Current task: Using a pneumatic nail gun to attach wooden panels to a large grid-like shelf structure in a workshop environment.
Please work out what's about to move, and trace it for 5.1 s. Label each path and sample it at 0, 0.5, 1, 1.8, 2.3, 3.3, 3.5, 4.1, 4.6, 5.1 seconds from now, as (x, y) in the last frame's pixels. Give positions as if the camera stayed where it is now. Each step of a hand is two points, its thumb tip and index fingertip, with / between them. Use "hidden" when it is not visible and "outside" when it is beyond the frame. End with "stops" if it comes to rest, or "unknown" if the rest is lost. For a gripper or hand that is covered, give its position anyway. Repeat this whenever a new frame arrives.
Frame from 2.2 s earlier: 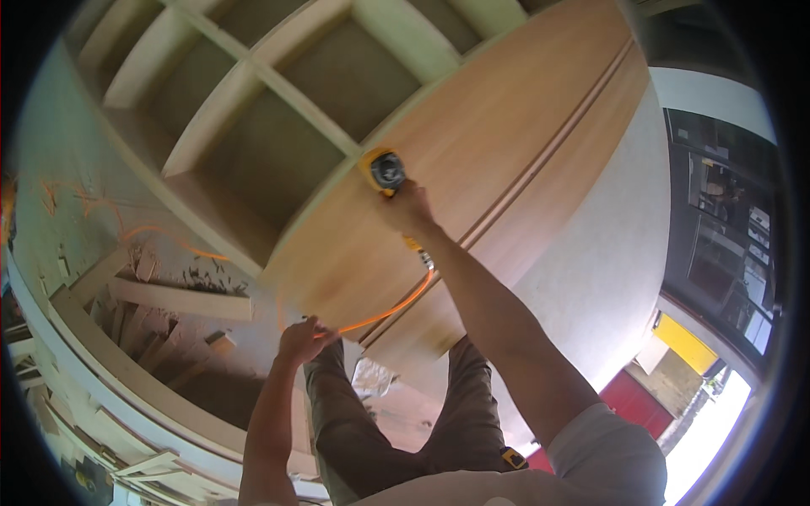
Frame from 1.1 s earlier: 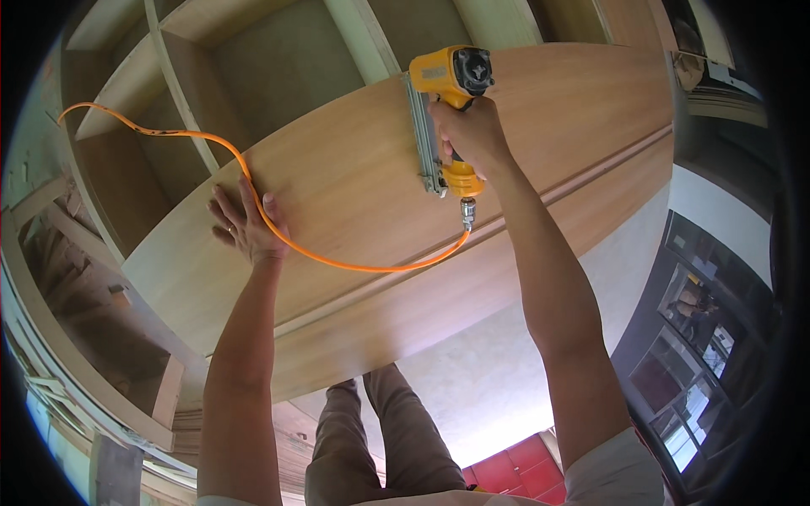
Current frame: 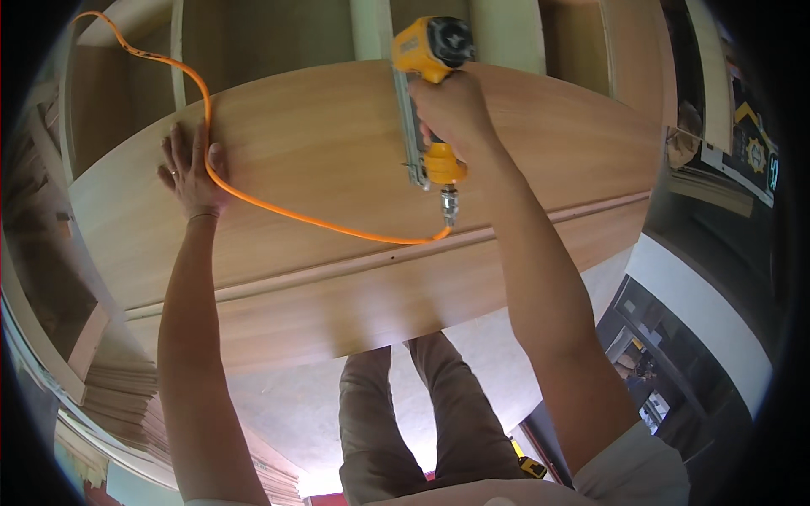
yellow pneumatic nail gun: (430, 73) (509, 116) (576, 100) (614, 143) (634, 130) (639, 147) (638, 165) (630, 201) (625, 244) (625, 215)
orange air hose: (225, 186) (306, 202) (440, 138) (511, 153) (558, 126) (592, 123) (577, 121) (573, 143) (561, 182) (576, 185)
left hand: (216, 148)/(202, 121) (272, 152)/(258, 134) (431, 128)/(398, 102) (413, 122)/(382, 98) (527, 96)/(513, 66) (513, 102)/(496, 71) (512, 103)/(497, 72) (509, 91)/(497, 62) (497, 170)/(490, 133) (514, 199)/(518, 155)
right hand: (412, 87)/(416, 97) (486, 120)/(485, 130) (565, 103)/(566, 112) (604, 136)/(603, 141) (627, 127)/(624, 130) (634, 143)/(633, 148) (635, 160)/(633, 165) (631, 196)/(627, 200) (629, 236)/(624, 240) (625, 210)/(622, 213)

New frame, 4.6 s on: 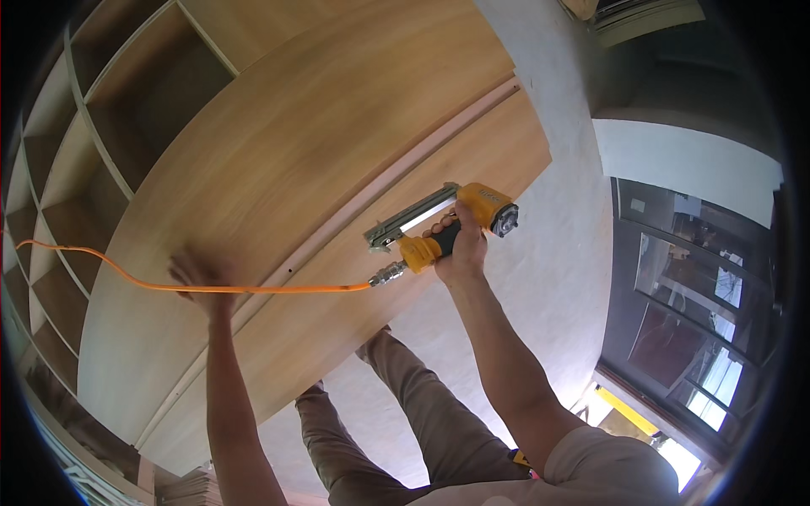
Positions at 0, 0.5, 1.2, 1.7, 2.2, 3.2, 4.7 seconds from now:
yellow pneumatic nail gun: (462, 218) (427, 176) (449, 142) (620, 110) (542, 92) (509, 78) (489, 32)
orange air hose: (190, 288) (188, 290) (190, 252) (253, 76) (256, 132) (277, 120) (258, 117)
left hand: (227, 260)/(184, 247) (251, 280)/(216, 242) (231, 269)/(182, 231) (203, 257)/(164, 226) (123, 142)/(137, 148) (204, 132)/(227, 127) (289, 185)/(230, 171)
right hand: (462, 200)/(458, 211) (417, 171)/(420, 176) (440, 135)/(442, 142) (622, 92)/(618, 98) (540, 85)/(541, 90) (504, 73)/(504, 77) (483, 32)/(486, 36)

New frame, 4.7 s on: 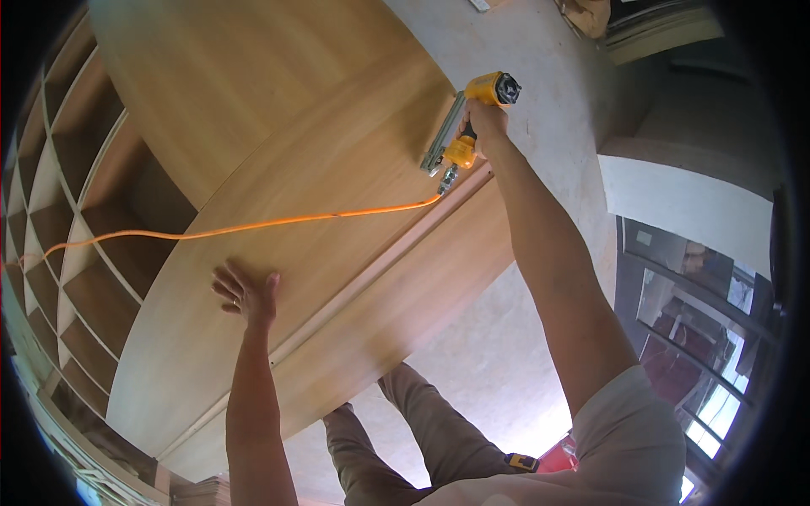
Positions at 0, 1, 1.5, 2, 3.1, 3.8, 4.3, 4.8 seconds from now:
yellow pneumatic nail gun: (476, 104) (361, 288) (358, 278) (359, 279) (259, 358) (197, 381) (178, 392) (184, 397)
orange air hose: (240, 228) (292, 137) (271, 136) (263, 134) (141, 283) (104, 352) (94, 379) (85, 373)
left hand: (280, 274)/(228, 262) (261, 344)/(226, 334) (265, 343)/(230, 333) unknown
right hand: (468, 105)/(471, 110) (377, 285)/(361, 282) (372, 278)/(350, 275) (374, 281)/(363, 276) (272, 363)/(255, 354) (205, 387)/(197, 375) (186, 398)/(184, 389) (185, 400)/(183, 392)

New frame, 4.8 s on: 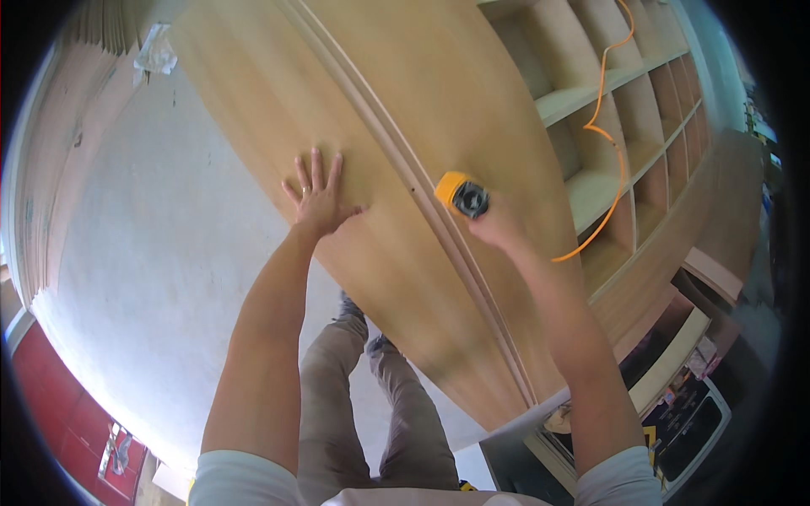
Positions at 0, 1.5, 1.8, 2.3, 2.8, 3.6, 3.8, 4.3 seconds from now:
yellow pneumatic nail gun: (463, 196) (373, 5) outside outside outside (486, 80) (494, 125) (520, 179)
orange air hose: (616, 152) (579, 48) (564, 24) (568, 28) (535, 48) (510, 38) (441, 66) (420, 40)
left hand: (366, 212)/(337, 157) (277, 103)/(258, 65) (276, 102)/(258, 65) unknown
right hand: (472, 210)/(475, 206) (371, 20)/(381, 17) outside (343, 5)/(356, 7) outside (482, 97)/(471, 94) (506, 135)/(488, 130) (506, 188)/(489, 173)

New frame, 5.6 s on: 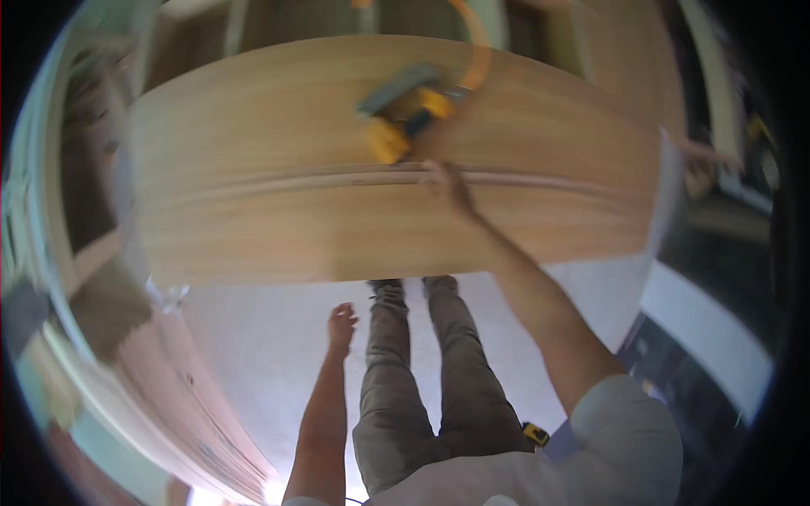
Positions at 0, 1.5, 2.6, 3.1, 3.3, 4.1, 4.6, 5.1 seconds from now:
long narrow wooden panel: (386, 230) (464, 208) (247, 239) (237, 233) stops
left hand: (365, 297)/(365, 296) (353, 266)/(350, 263) (212, 265)/(220, 265) (203, 263)/(212, 264) stops
right hand: (457, 167)/(453, 166) (549, 240)/(537, 252) (176, 194)/(177, 182) (180, 185)/(182, 178) (179, 183)/(180, 177) stops

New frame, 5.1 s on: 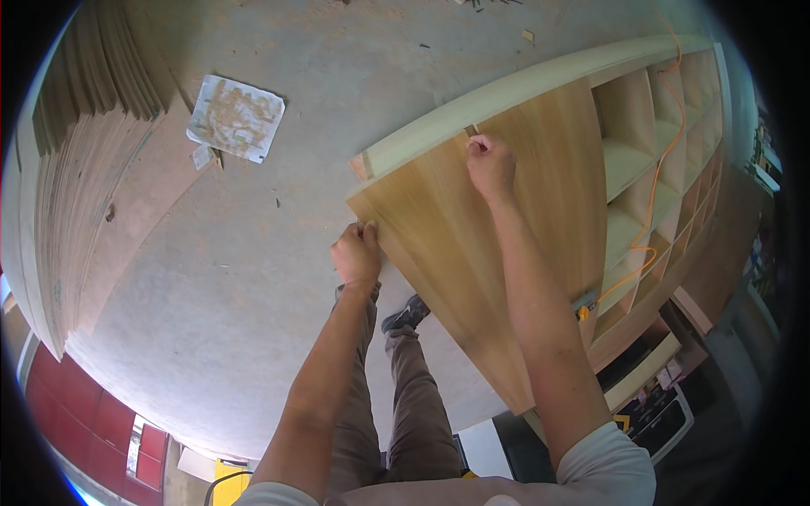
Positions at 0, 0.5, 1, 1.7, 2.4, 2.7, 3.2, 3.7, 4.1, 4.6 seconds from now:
yellow pneumatic nail gun: (585, 309) (585, 309) (585, 309) (585, 309) (585, 309) (585, 309) (561, 315) (522, 206) (508, 162) (496, 155)
orange air hose: (649, 218) (649, 218) (649, 218) (649, 218) (649, 218) (649, 218) (652, 245) (631, 211) (630, 180) (630, 179)
long narrow wooden panel: (440, 253) (439, 253) (439, 254) (444, 251) (460, 287) (450, 287) (457, 285) (461, 269) (472, 274) hidden
left hand: (371, 223)/(368, 232) (368, 223)/(367, 234) (364, 222)/(361, 232) (431, 184)/(410, 150) (396, 167)/(366, 129) (383, 154)/(304, 159) (390, 153)/(313, 150) (409, 171)/(346, 172) (426, 180)/(360, 174) unknown
right hand: (472, 145)/(472, 147) (472, 142)/(470, 143) (469, 141)/(466, 142) (474, 146)/(472, 140) (557, 326)/(561, 312) (555, 324)/(560, 311) (554, 332)/(559, 316) (520, 231)/(522, 215) (508, 185)/(509, 176) (500, 181)/(507, 175)

